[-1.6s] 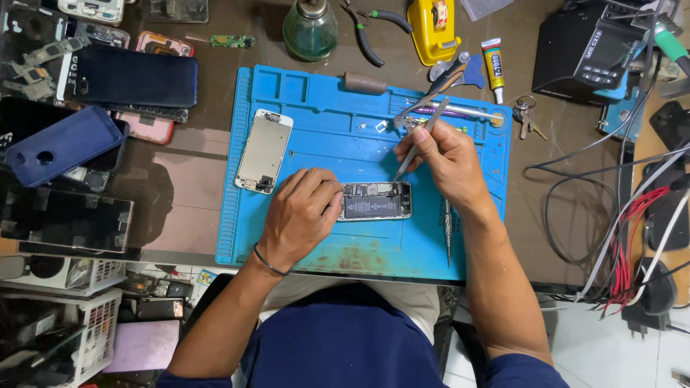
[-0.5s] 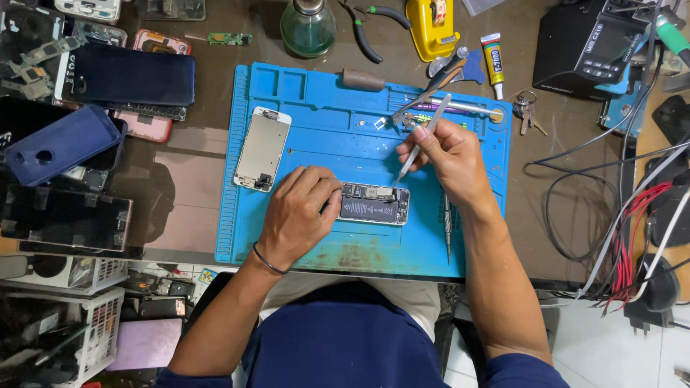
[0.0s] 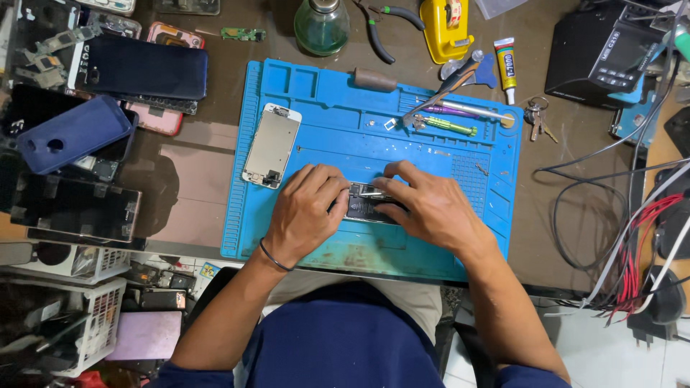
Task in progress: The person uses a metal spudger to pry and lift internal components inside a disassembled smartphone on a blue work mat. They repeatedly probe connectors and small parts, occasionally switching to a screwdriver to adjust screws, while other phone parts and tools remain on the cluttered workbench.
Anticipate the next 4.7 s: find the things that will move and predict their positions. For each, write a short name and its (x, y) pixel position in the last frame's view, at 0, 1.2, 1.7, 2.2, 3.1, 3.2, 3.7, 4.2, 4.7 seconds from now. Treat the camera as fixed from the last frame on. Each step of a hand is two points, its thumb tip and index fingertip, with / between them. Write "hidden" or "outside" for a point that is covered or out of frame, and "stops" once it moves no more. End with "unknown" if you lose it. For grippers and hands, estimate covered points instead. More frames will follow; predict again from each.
metal tweezers (pry tool): (377, 195) (372, 215) (367, 213) (367, 212) hidden hidden hidden hidden hidden
left hand: (345, 186)/(347, 186) (346, 200)/(352, 198) (344, 208)/(353, 201) (338, 214)/(347, 201) stops
right hand: (379, 206)/(378, 184) (394, 203)/(370, 196) (387, 201)/(367, 195) (386, 199)/(368, 192) (386, 198)/(366, 195) (386, 198)/(366, 195) (386, 199)/(368, 197) (384, 202)/(363, 197) (381, 202)/(361, 196)

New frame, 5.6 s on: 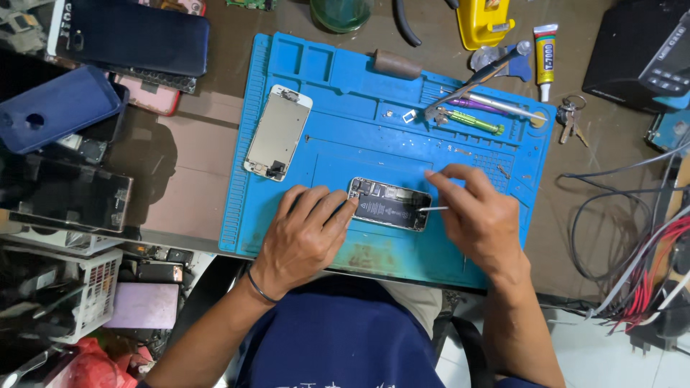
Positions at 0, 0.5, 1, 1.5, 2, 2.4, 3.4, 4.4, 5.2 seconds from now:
metal tweezers (pry tool): (437, 208) (393, 234) (384, 226) (383, 229) (385, 229) (385, 230) (468, 236) (394, 257) (437, 217)
right hand: (447, 190)/(427, 181) (405, 211)/(387, 206) (402, 201)/(385, 198) (397, 201)/(384, 194) (400, 200)/(385, 198) (400, 203)/(386, 199) (450, 203)/(444, 200) (419, 239)/(400, 204) (433, 199)/(424, 201)

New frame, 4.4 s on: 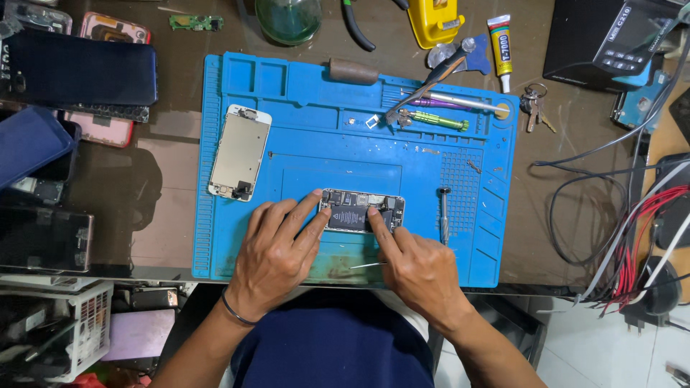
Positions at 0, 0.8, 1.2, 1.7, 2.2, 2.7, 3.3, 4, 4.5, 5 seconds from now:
metal tweezers (pry tool): (370, 265) (407, 220) (458, 222) (488, 243) (467, 243) (446, 257) (439, 226) (413, 287) stops
left hand: (318, 227)/(328, 211) (329, 232)/(323, 215) (333, 231)/(333, 209) (386, 227)/(385, 200) (391, 240)/(394, 217) (384, 240)/(389, 220) (339, 232)/(334, 193) (330, 232)/(337, 207) stops
right hand: (393, 244)/(370, 211) (402, 203)/(392, 206) (432, 201)/(421, 193) (527, 238)/(464, 229) (428, 229)/(434, 220) (399, 228)/(393, 226) (409, 216)/(406, 212) (394, 244)/(384, 244) (394, 241)/(385, 243) (392, 251)/(382, 248)

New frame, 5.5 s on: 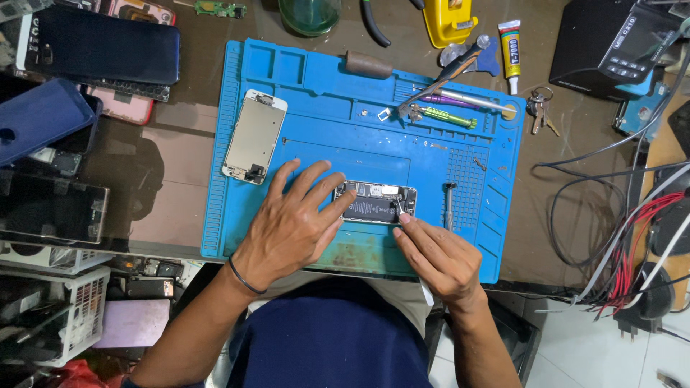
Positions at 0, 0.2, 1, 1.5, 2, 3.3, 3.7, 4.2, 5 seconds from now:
metal tweezers (pry tool): (419, 274) (418, 270) (415, 269) (415, 267) (417, 268) (421, 276) (422, 276) (438, 267) (405, 198)
opened smartphone body with battery: (375, 204) (374, 203) (374, 202) (374, 201) (374, 201) (383, 205) stops
left hand: (339, 219)/(352, 193) (335, 215)/(342, 190) (328, 215)/(337, 200) (336, 221)/(340, 199) (335, 225)/(341, 199) (374, 205)/(378, 182) (385, 191)/(379, 194) (386, 185)/(381, 192) (388, 188)/(382, 188)
right hand: (401, 238)/(391, 234) (399, 236)/(391, 234) (398, 237)/(389, 235) (396, 236)/(388, 234) (399, 237)/(389, 234) (402, 241)/(391, 238) (404, 243)/(393, 238) (421, 223)/(405, 220) (398, 201)/(393, 180)

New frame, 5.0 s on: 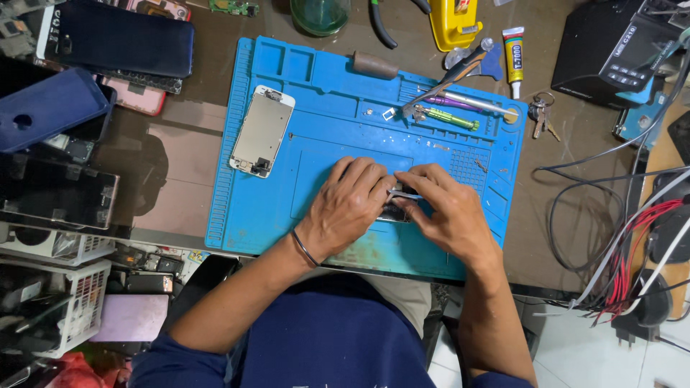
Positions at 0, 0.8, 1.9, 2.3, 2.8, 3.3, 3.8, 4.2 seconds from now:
metal tweezers (pry tool): (408, 195) (405, 190) (396, 191) stops
opened smartphone body with battery: (388, 205) (379, 202) (371, 200) stops
left hand: (391, 185)/(386, 184) (369, 196)/(368, 175) (338, 213)/(347, 198) (338, 214)/(345, 198) (338, 213)/(346, 199) (336, 214)/(343, 201) (337, 212)/(346, 196) (346, 212)/(351, 190)
right hand: (401, 198)/(396, 176) (400, 194)/(390, 179) (394, 192)/(385, 181) (393, 197)/(386, 185) (393, 194)/(385, 182) stops

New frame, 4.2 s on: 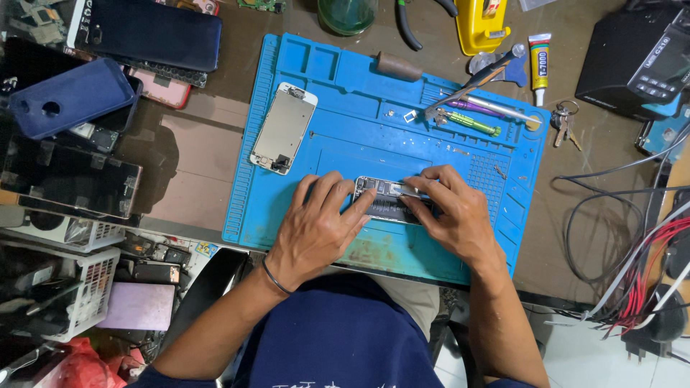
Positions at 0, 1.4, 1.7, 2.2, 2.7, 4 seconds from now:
metal tweezers (pry tool): (413, 194) (479, 232) (484, 235) (480, 211) (474, 224) (480, 225)
opened smartphone body with battery: (390, 202) (404, 205) (406, 205) (408, 206) (405, 205) (413, 206)
left hand: (365, 213)/(372, 191) (394, 200)/(397, 190) (400, 198)/(400, 190) (400, 196)/(401, 189) (399, 194)/(400, 194) (410, 196)/(411, 197)
right hand: (408, 196)/(405, 184) (455, 223)/(464, 220) (453, 222)/(460, 220) (463, 209)/(463, 207) (451, 221)/(457, 219) (459, 216)/(464, 216)

